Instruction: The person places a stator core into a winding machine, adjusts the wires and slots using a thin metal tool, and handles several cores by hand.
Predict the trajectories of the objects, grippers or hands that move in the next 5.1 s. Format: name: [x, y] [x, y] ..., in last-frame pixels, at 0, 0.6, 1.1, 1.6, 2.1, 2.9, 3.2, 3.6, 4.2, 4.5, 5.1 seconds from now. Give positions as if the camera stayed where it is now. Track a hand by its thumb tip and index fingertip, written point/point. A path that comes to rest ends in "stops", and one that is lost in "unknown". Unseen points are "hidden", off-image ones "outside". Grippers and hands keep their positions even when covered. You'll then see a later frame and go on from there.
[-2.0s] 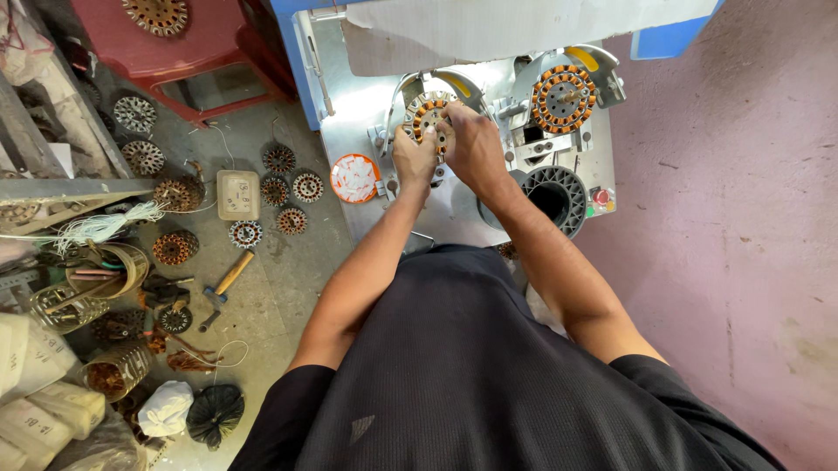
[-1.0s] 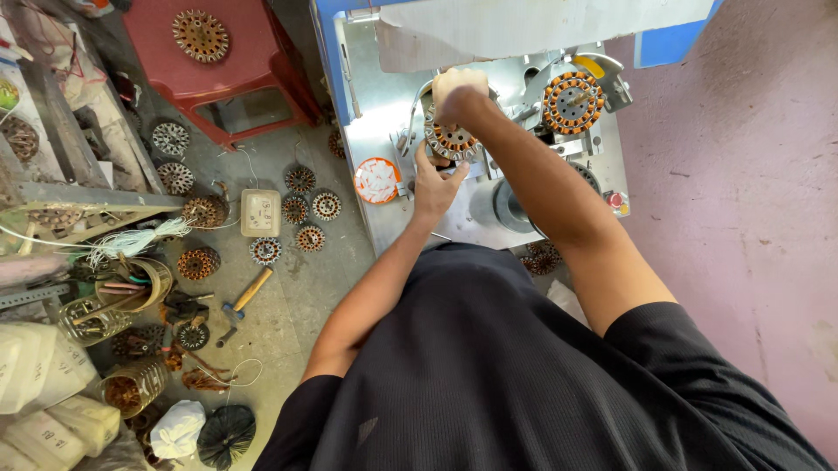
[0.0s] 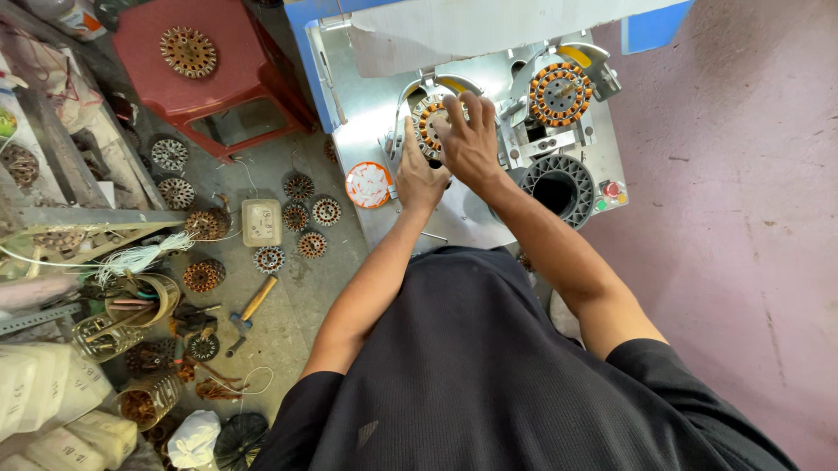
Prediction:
stator core with copper windings and white rim: [440, 126] [439, 125] [432, 130] [430, 139] [430, 148] [429, 154] [427, 141] [425, 126] [425, 118] [426, 114] [435, 119]
left hand: [456, 152]/[403, 116] [453, 153]/[402, 116] [402, 120]/[415, 120] [401, 130]/[416, 133] [403, 145]/[408, 137] [394, 137]/[413, 136] [400, 134]/[407, 127] [394, 115]/[413, 106] [396, 103]/[416, 92] [398, 100]/[417, 90] [423, 199]/[418, 193]
right hand: [450, 132]/[447, 130] [448, 137]/[481, 96] [425, 160]/[470, 96] [424, 158]/[465, 95] [409, 120]/[433, 83] [413, 116]/[437, 89] [413, 114]/[436, 79] [421, 109]/[445, 76] [424, 107]/[447, 74] [425, 108]/[448, 74] [441, 223]/[445, 215]

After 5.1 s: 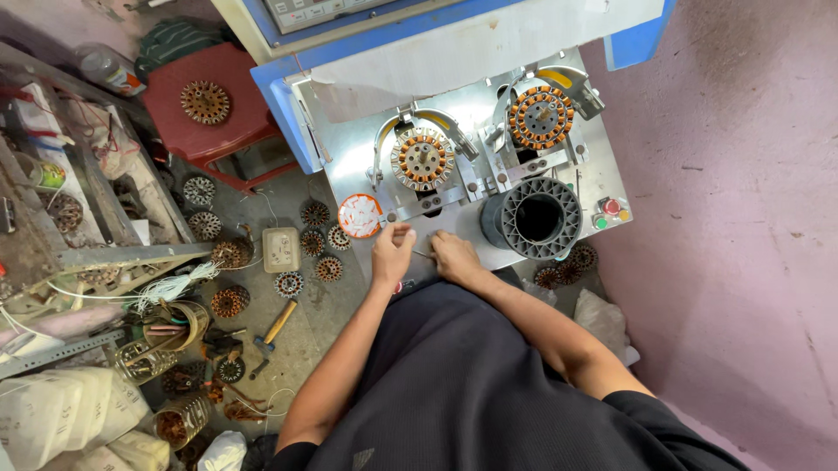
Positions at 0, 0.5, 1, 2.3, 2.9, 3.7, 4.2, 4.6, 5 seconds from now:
thin metal hex key: [424, 255] [434, 250] [450, 243] [470, 192] [467, 183] [470, 179] [460, 189] [459, 189] [453, 199]
left hand: [410, 233]/[406, 228] [425, 245]/[417, 237] [443, 233]/[433, 225] [441, 176]/[434, 166] [440, 179]/[430, 168] [437, 181]/[427, 172] [434, 182]/[425, 174] [442, 178]/[434, 170] [435, 180]/[430, 174]
right hand: [430, 256]/[434, 248] [449, 261]/[448, 247] [459, 256]/[466, 244] [467, 204]/[469, 197] [469, 196]/[471, 185] [480, 180]/[480, 185] [476, 179]/[468, 194] [473, 185]/[464, 199] [462, 193]/[458, 206]

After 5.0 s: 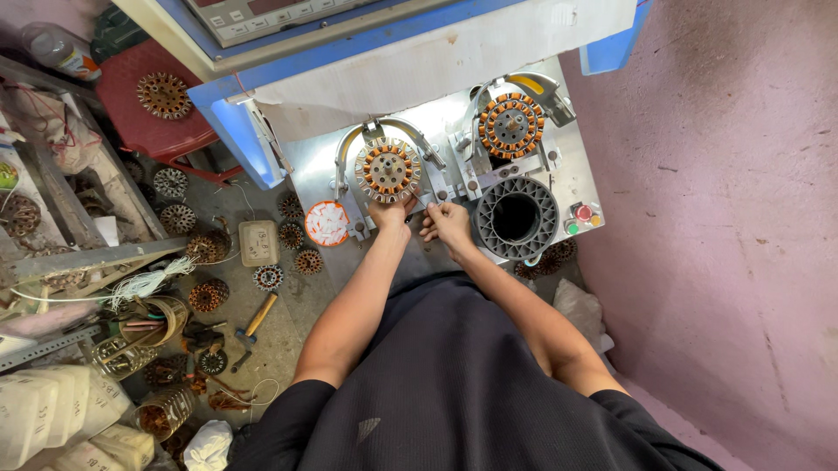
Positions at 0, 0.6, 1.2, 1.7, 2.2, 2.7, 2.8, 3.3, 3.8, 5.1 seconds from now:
thin metal hex key: [422, 208] [421, 199] [424, 195] [425, 194] [424, 246] stops
left hand: [403, 189]/[398, 183] [401, 187]/[396, 183] [401, 185]/[397, 182] [398, 185]/[392, 181] [405, 223]/[358, 202] [413, 204]/[350, 162] [412, 201]/[349, 160] [410, 196]/[348, 157] [410, 197]/[349, 155] [422, 197]/[364, 156]
right hand: [431, 203]/[427, 215] [430, 197]/[428, 211] [430, 199]/[435, 206] [430, 193]/[433, 204] [438, 246]/[441, 251] [404, 220]/[413, 209] [395, 201]/[403, 187] [384, 184]/[382, 166] stops

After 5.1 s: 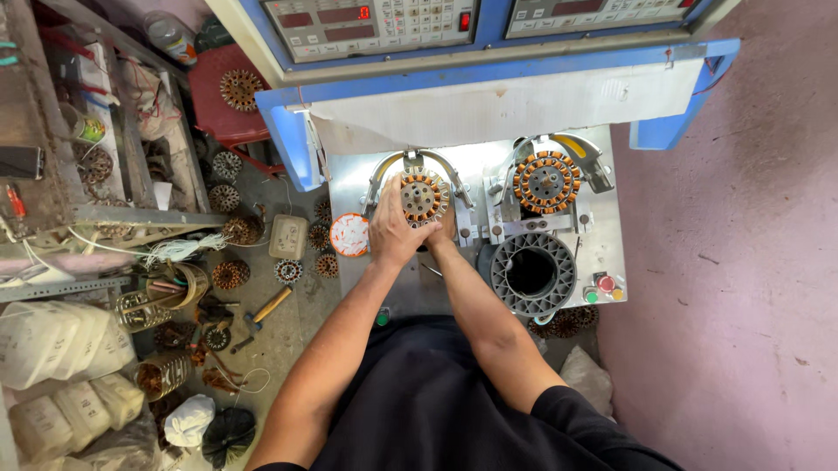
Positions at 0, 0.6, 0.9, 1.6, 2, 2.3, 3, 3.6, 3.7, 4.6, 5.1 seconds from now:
left hand: [439, 226]/[395, 173] [436, 224]/[394, 170] [432, 224]/[390, 170] [432, 225]/[388, 168] [432, 225]/[388, 170] [430, 227]/[386, 172] [429, 237]/[384, 182] [367, 311]/[361, 300] [363, 315]/[359, 300] [360, 309]/[348, 297] [399, 241]/[384, 210]
right hand: [408, 207]/[417, 189] [416, 200]/[423, 184] [418, 200]/[423, 185] [410, 202]/[416, 185] [412, 202]/[419, 184] [407, 203]/[416, 184] [409, 209]/[415, 190] [408, 237]/[415, 218] [408, 237]/[414, 219] [410, 233]/[416, 224] [410, 205]/[419, 190]

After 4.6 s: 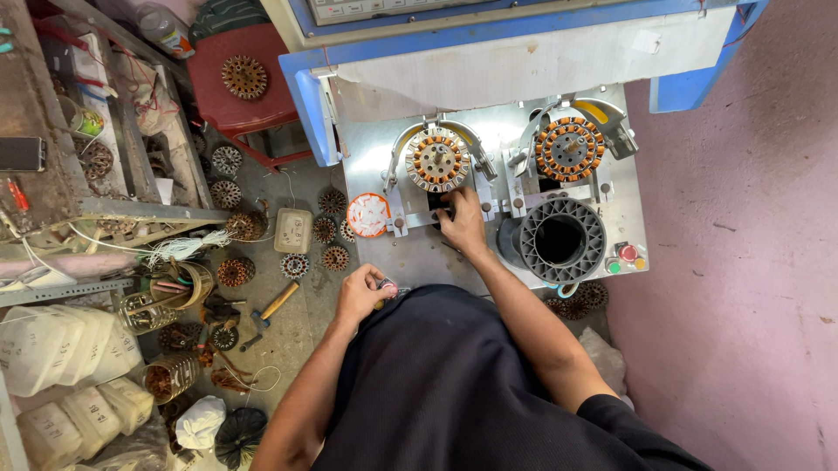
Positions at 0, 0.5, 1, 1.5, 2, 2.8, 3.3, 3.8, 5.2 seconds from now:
left hand: [393, 291]/[379, 280] [438, 216]/[423, 183] [455, 190]/[433, 145] [457, 189]/[436, 143] [456, 189]/[433, 143] [456, 188]/[433, 144] [456, 191]/[433, 145] stops
right hand: [440, 210]/[446, 201] [435, 183]/[442, 167] [436, 181]/[443, 168] [436, 175]/[444, 163] [435, 175]/[444, 163] [436, 171]/[447, 160] [434, 172]/[443, 163] [432, 174]/[437, 161] [431, 169]/[442, 154]

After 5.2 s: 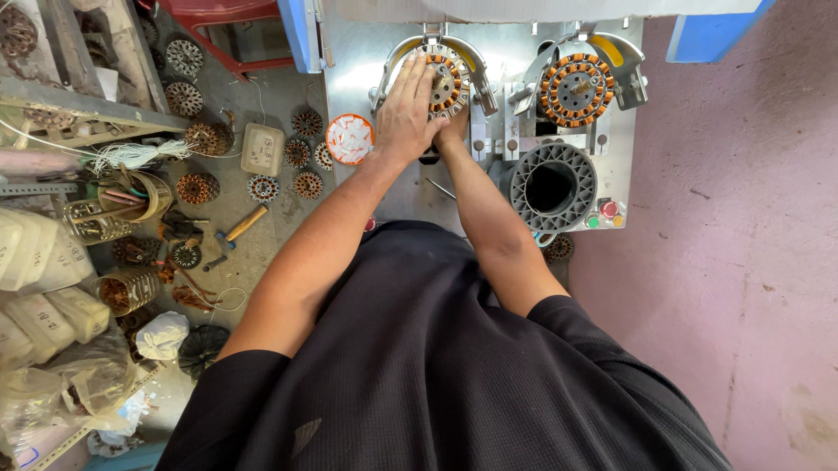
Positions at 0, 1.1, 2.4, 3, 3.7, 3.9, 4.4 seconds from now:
thin metal hex key: [441, 188] [441, 188] [435, 176] [445, 176] [444, 179] [442, 181] [458, 194]
left hand: [447, 124]/[431, 66] [444, 121]/[429, 66] [374, 224]/[365, 209] [381, 224]/[369, 204] [383, 202]/[375, 189] [409, 168]/[417, 163] [444, 198]/[445, 198]
right hand: [426, 94]/[440, 79] [445, 131]/[447, 121] [442, 177]/[438, 170] [460, 175]/[455, 168] [459, 189]/[452, 186] [454, 197]/[447, 193] [451, 135]/[439, 132]

